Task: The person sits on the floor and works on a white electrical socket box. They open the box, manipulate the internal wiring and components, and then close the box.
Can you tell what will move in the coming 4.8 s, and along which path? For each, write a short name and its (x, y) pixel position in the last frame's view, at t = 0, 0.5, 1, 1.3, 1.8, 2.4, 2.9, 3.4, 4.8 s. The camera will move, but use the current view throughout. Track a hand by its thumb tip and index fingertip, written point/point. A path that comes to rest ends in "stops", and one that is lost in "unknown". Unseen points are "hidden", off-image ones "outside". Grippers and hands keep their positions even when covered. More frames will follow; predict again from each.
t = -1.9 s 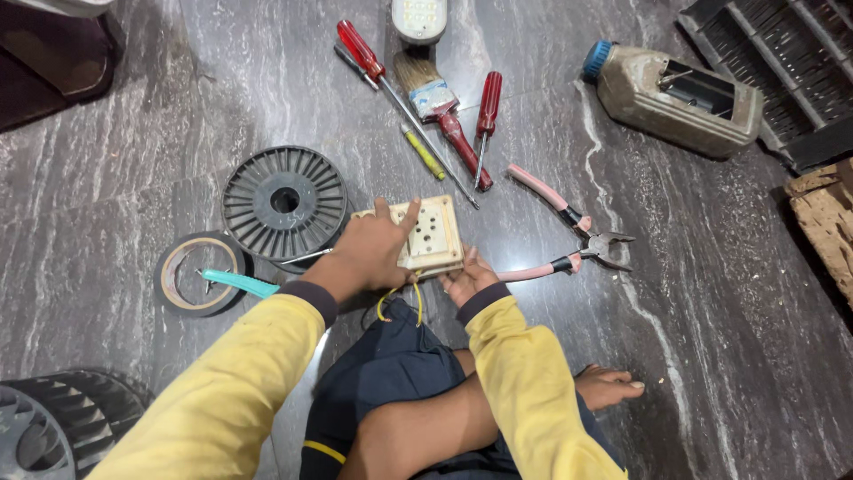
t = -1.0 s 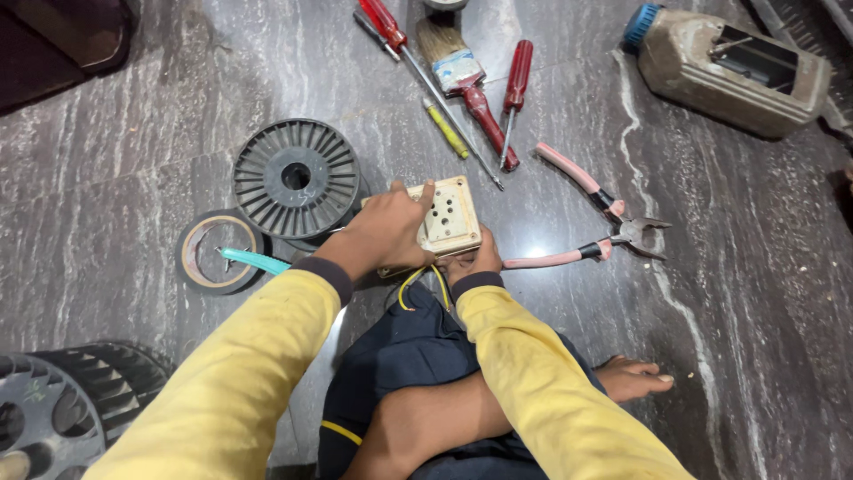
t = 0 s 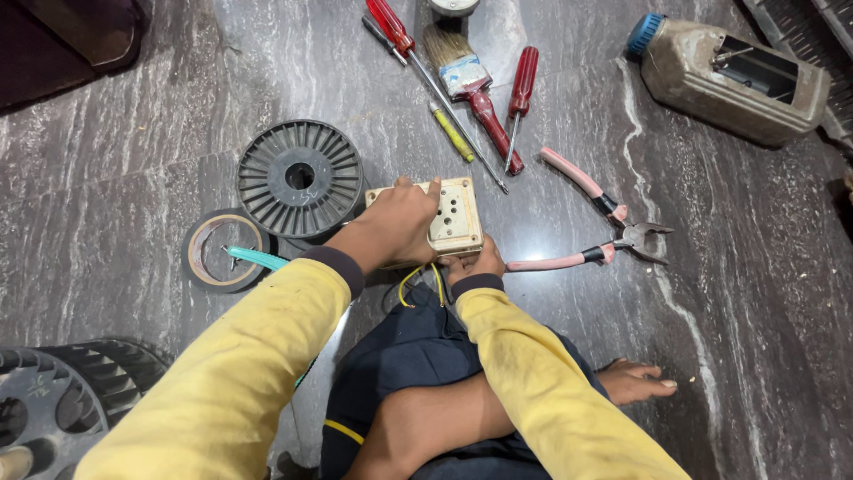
white electrical socket box with yellow wires: (426, 223) (426, 225) (427, 224) (424, 230) (424, 229) (426, 236) (425, 238) stops
left hand: (438, 258)/(431, 180) (444, 261)/(425, 187) (435, 264)/(427, 181) (426, 266)/(439, 186) (380, 299)/(382, 184) (383, 288)/(386, 201) (383, 286)/(382, 200) (394, 287)/(374, 209) (394, 292)/(378, 216)
right hand: (445, 246)/(469, 219) (448, 248)/(470, 223) (438, 249)/(459, 224) (434, 270)/(466, 234) (432, 272)/(480, 204) (427, 281)/(488, 200) (428, 282)/(484, 203) (430, 280)/(471, 216) (437, 284)/(471, 226)

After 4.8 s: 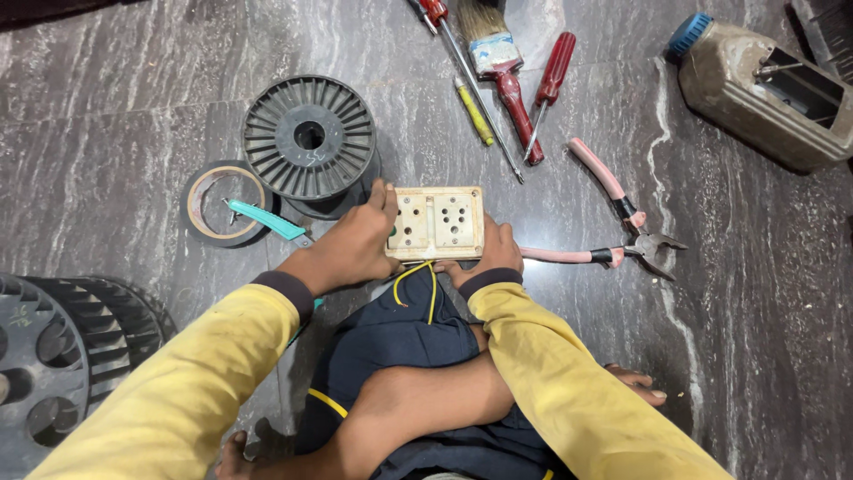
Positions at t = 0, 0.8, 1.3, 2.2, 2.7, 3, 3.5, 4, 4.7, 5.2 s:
white electrical socket box with yellow wires: (433, 224) (441, 211) (443, 215) (450, 215) (442, 221) (444, 211) (433, 212) (439, 213) stops
left hand: (394, 268)/(386, 189) (407, 252)/(387, 184) (411, 264)/(392, 191) (421, 266)/(407, 187) (396, 250)/(418, 180) (394, 242)/(416, 184) (381, 242)/(375, 178) (386, 247)/(412, 154) (385, 233)/(406, 166) (428, 258)/(435, 175)
right hand: (437, 266)/(480, 212) (452, 247)/(489, 221) (472, 245)/(488, 221) (467, 247)/(486, 227) (431, 264)/(506, 192) (439, 258)/(491, 187) (440, 260)/(490, 191) (445, 260)/(496, 182) (444, 263)/(498, 190) (433, 262)/(489, 194)

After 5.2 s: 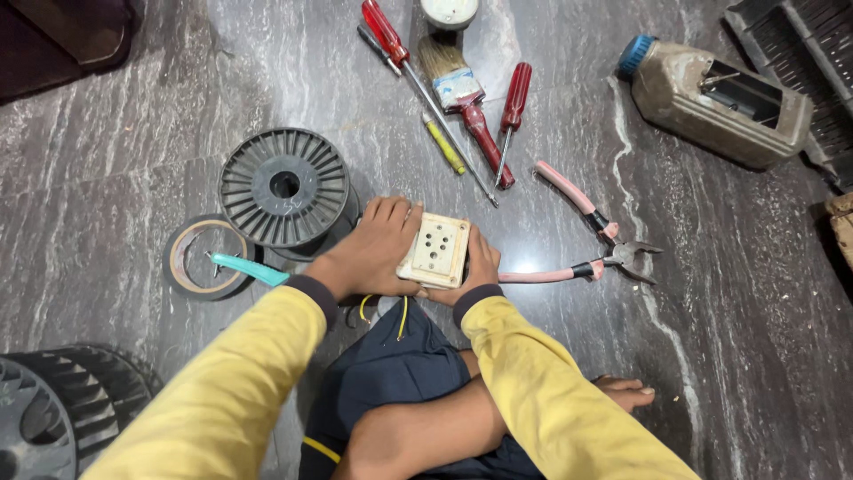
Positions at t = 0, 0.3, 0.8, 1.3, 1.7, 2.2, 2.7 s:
white electrical socket box with yellow wires: (420, 248) (418, 249) (410, 254) (407, 263) (406, 265) (405, 266) (405, 254)
left hand: (415, 289)/(413, 208) (425, 290)/(414, 210) (429, 295)/(409, 220) (426, 301)/(402, 225) (426, 305)/(402, 229) (426, 302)/(403, 229) (413, 286)/(409, 235)
right hand: (421, 291)/(467, 220) (426, 294)/(467, 223) (426, 301)/(459, 228) (428, 309)/(460, 231) (422, 310)/(455, 231) (418, 312)/(450, 235) (423, 295)/(457, 222)

